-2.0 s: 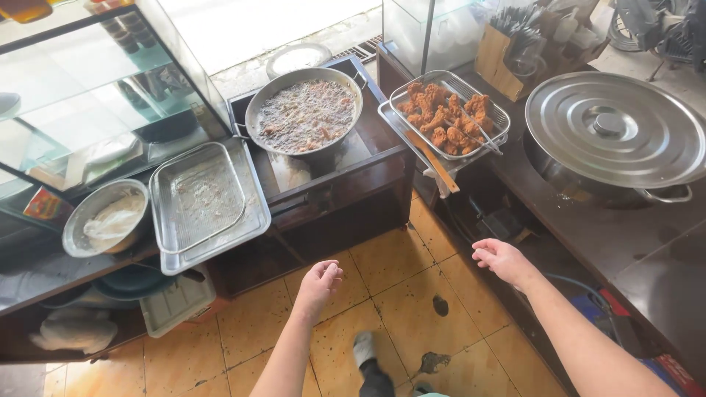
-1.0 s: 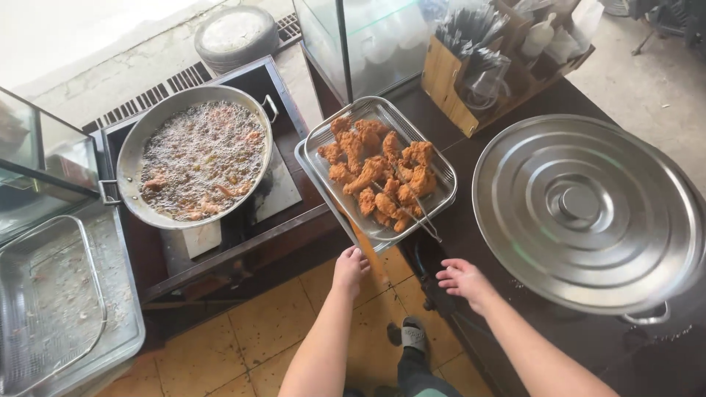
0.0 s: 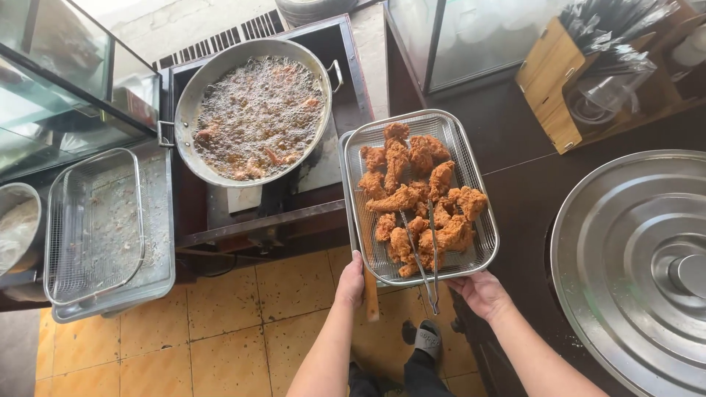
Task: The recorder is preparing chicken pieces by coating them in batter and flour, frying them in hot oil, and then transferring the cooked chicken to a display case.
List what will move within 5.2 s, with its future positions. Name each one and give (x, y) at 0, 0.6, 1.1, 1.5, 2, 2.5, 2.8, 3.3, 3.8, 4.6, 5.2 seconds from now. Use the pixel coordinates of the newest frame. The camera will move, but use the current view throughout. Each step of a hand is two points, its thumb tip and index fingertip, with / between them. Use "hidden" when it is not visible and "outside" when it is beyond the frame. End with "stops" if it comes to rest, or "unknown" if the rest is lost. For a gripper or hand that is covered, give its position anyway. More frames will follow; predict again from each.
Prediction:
wire mesh basket: (420, 196) (385, 201) (198, 241) outside outside outside outside outside outside outside outside
steel drip tray: (414, 207) (381, 211) (209, 250) (21, 322) outside outside outside outside outside outside outside
left hand: (356, 252)/(376, 256) (321, 271)/(346, 276) (161, 333)/(192, 327) outside/(28, 395) outside outside outside outside outside outside outside
right hand: (463, 264)/(455, 259) (443, 266)/(433, 260) (284, 288)/(273, 282) (104, 327)/(98, 326) outside outside outside outside outside outside outside

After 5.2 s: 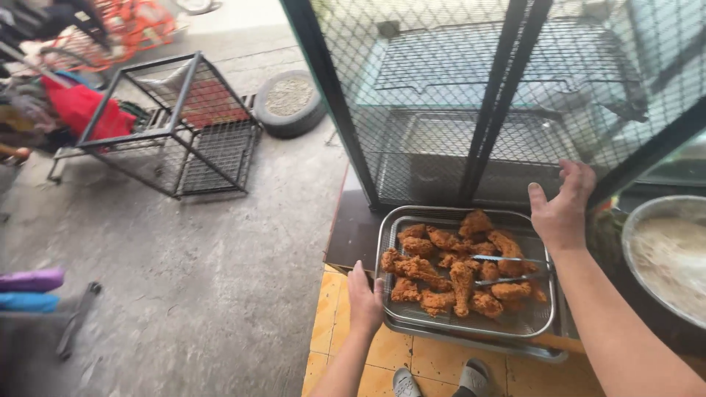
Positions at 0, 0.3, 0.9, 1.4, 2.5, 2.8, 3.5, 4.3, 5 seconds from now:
wire mesh basket: (466, 272) (462, 271) (463, 268) (465, 268) (456, 271) (451, 272) (449, 272) (450, 272) (459, 269)
metal tongs: (516, 270) (516, 270) (516, 270) (509, 270) (510, 311) (491, 315) (512, 315) (544, 302) (555, 230)
black-framed mesh sliding door: (574, 105) (520, 100) (434, 100) (424, 112) stops
fried chicken drumstick: (462, 285) (462, 285) (462, 285) (462, 285) (462, 285) (462, 285) (476, 285) (506, 255) (521, 192)
left hand: (380, 279)/(357, 263) (382, 280)/(353, 262) (390, 278)/(362, 259) (392, 269)/(366, 249) (381, 262)/(366, 240) (378, 264)/(366, 240) (374, 270)/(365, 247) (377, 268)/(368, 245) (378, 257)/(362, 239)
right hand: (532, 189)/(559, 163) (525, 187)/(567, 157) (461, 185)/(499, 144) (533, 266)/(530, 249) (532, 335)/(537, 327) (494, 339)/(508, 344) (528, 351)/(521, 350) (558, 351)/(539, 336) (594, 268)/(575, 262)

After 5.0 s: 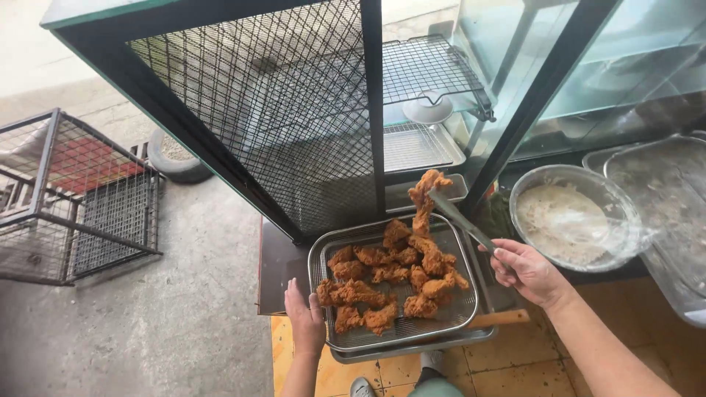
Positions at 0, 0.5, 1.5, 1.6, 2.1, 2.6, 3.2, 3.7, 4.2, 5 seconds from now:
metal tongs: (463, 222) (445, 182) (412, 130) (416, 135) (453, 197) (419, 335) (411, 321) (439, 304) (471, 275) (392, 75)
fried chicken drumstick: (426, 196) (421, 162) hidden hidden (369, 137) stops
fried chicken piece: (379, 318) (379, 318) (379, 318) (379, 318) (379, 318) (379, 318) (379, 318) (399, 302) (417, 240) (326, 55)
left hand: (314, 295)/(293, 280) (321, 296)/(298, 285) (313, 310)/(288, 302) (314, 307)/(290, 297) (318, 300)/(303, 284) (314, 319)/(300, 299) (318, 330)/(300, 310) (316, 326)/(299, 305) (319, 318)/(302, 298) (315, 294)/(292, 285)
right hand: (499, 251)/(484, 249) (473, 213)/(462, 215) (419, 134)/(420, 126) (421, 142)/(428, 143) (467, 220)/(477, 214) (455, 353)/(453, 330) (447, 330)/(435, 317) (473, 313)/(472, 306) (505, 311)/(494, 313) (416, 83)/(410, 94)

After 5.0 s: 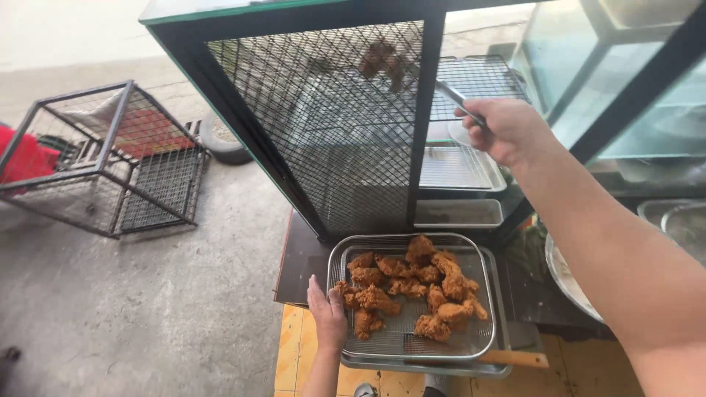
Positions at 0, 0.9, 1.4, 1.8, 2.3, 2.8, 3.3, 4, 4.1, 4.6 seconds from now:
metal tongs: (447, 90) (459, 89) (454, 318) (409, 333) (413, 326) (482, 352) (495, 337) (469, 340) (464, 336) (488, 371)
fried chicken piece: (383, 62) (339, 69) stops
large fried chicken piece: (375, 299) (375, 299) (375, 299) (375, 299) (378, 297) (446, 306) (472, 291) (450, 260) (446, 261) (461, 305)
left hand: (333, 291)/(313, 278) (326, 307)/(307, 293) (333, 308)/(319, 288) (333, 321)/(318, 299) (324, 325)/(309, 304) (325, 312)/(311, 290) (325, 306)/(312, 285) stops
right hand: (470, 101)/(461, 111) (469, 105)/(475, 108) (485, 343)/(491, 324) (429, 363)/(435, 348) (443, 347)/(444, 337) (513, 387)/(492, 382) (531, 387)/(516, 363) (498, 370)/(471, 366) (494, 369)/(468, 365) (507, 388)/(485, 380)

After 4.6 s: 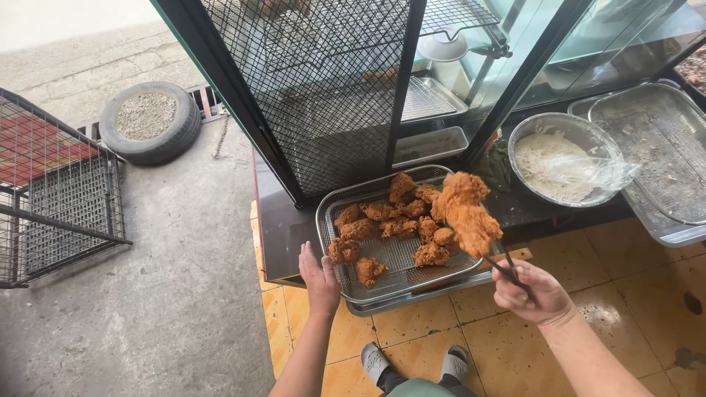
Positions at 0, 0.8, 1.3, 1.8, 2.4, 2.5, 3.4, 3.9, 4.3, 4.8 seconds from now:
metal tongs: (502, 262) outside outside outside (446, 237) (433, 261) (418, 260) (501, 144) outside outside
large fried chicken piece: (467, 212) outside outside outside stops
small fried chicken piece: (370, 271) (370, 271) (370, 271) (370, 271) (370, 271) (370, 271) (376, 254) (463, 104) outside outside
left hand: (326, 258)/(307, 244) (322, 249)/(297, 241) (319, 262)/(291, 262) (320, 262)/(293, 258) (319, 260)/(300, 248) (319, 263)/(300, 250) (317, 270)/(299, 258) (326, 257)/(309, 244) (325, 252)/(303, 244) (324, 266)/(299, 264)
right hand: (522, 270)/(502, 270) (462, 14)/(458, 17) outside (419, 10)/(423, 7) (482, 251)/(478, 235) (465, 272)/(459, 254) (455, 269)/(448, 269) (535, 183)/(519, 185) (454, 14)/(456, 3) (369, 6)/(370, 12)

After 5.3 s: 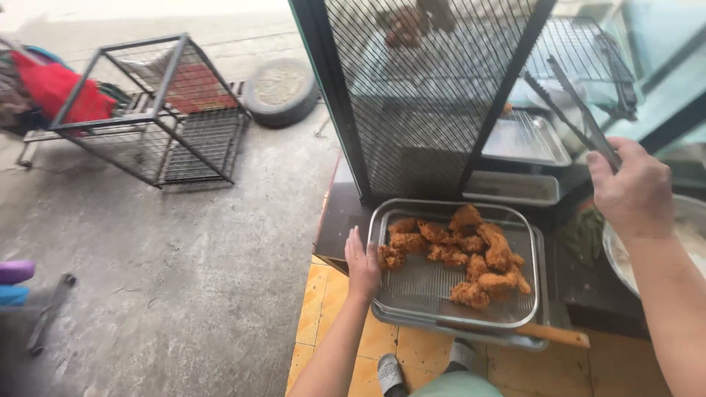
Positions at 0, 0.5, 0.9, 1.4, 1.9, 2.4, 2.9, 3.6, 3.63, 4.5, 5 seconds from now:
metal tongs: (574, 110) (512, 300) (495, 309) (443, 285) (418, 278) (415, 274) (473, 287) (597, 159) (600, 137) (576, 95) (471, 279)
craggy fried chicken piece: (388, 258) (388, 258) (388, 258) (388, 258) (388, 258) (388, 252) (441, 249) (567, 100) (575, 80) (523, 26) hidden
rounded fried chicken piece: (470, 294) (470, 294) (466, 291) (442, 282) stops
left hand: (371, 244)/(354, 229) (367, 256)/(357, 239) (364, 266)/(354, 248) (358, 266)/(349, 248) (355, 267)/(345, 250) (356, 267)/(346, 250) (363, 262)/(355, 246) (367, 253)/(354, 239) (367, 252)/(353, 238) (365, 251)/(348, 239) (365, 261)/(354, 245)
right hand: (594, 156)/(607, 151) (537, 324)/(543, 309) (523, 328)/(530, 326) (465, 311)/(471, 297) (439, 306)/(440, 287) (434, 301)/(438, 288) (505, 317)/(495, 310) (632, 208)/(608, 210) (636, 186)/(613, 189) (600, 121)/(582, 130) (500, 308)/(502, 288)

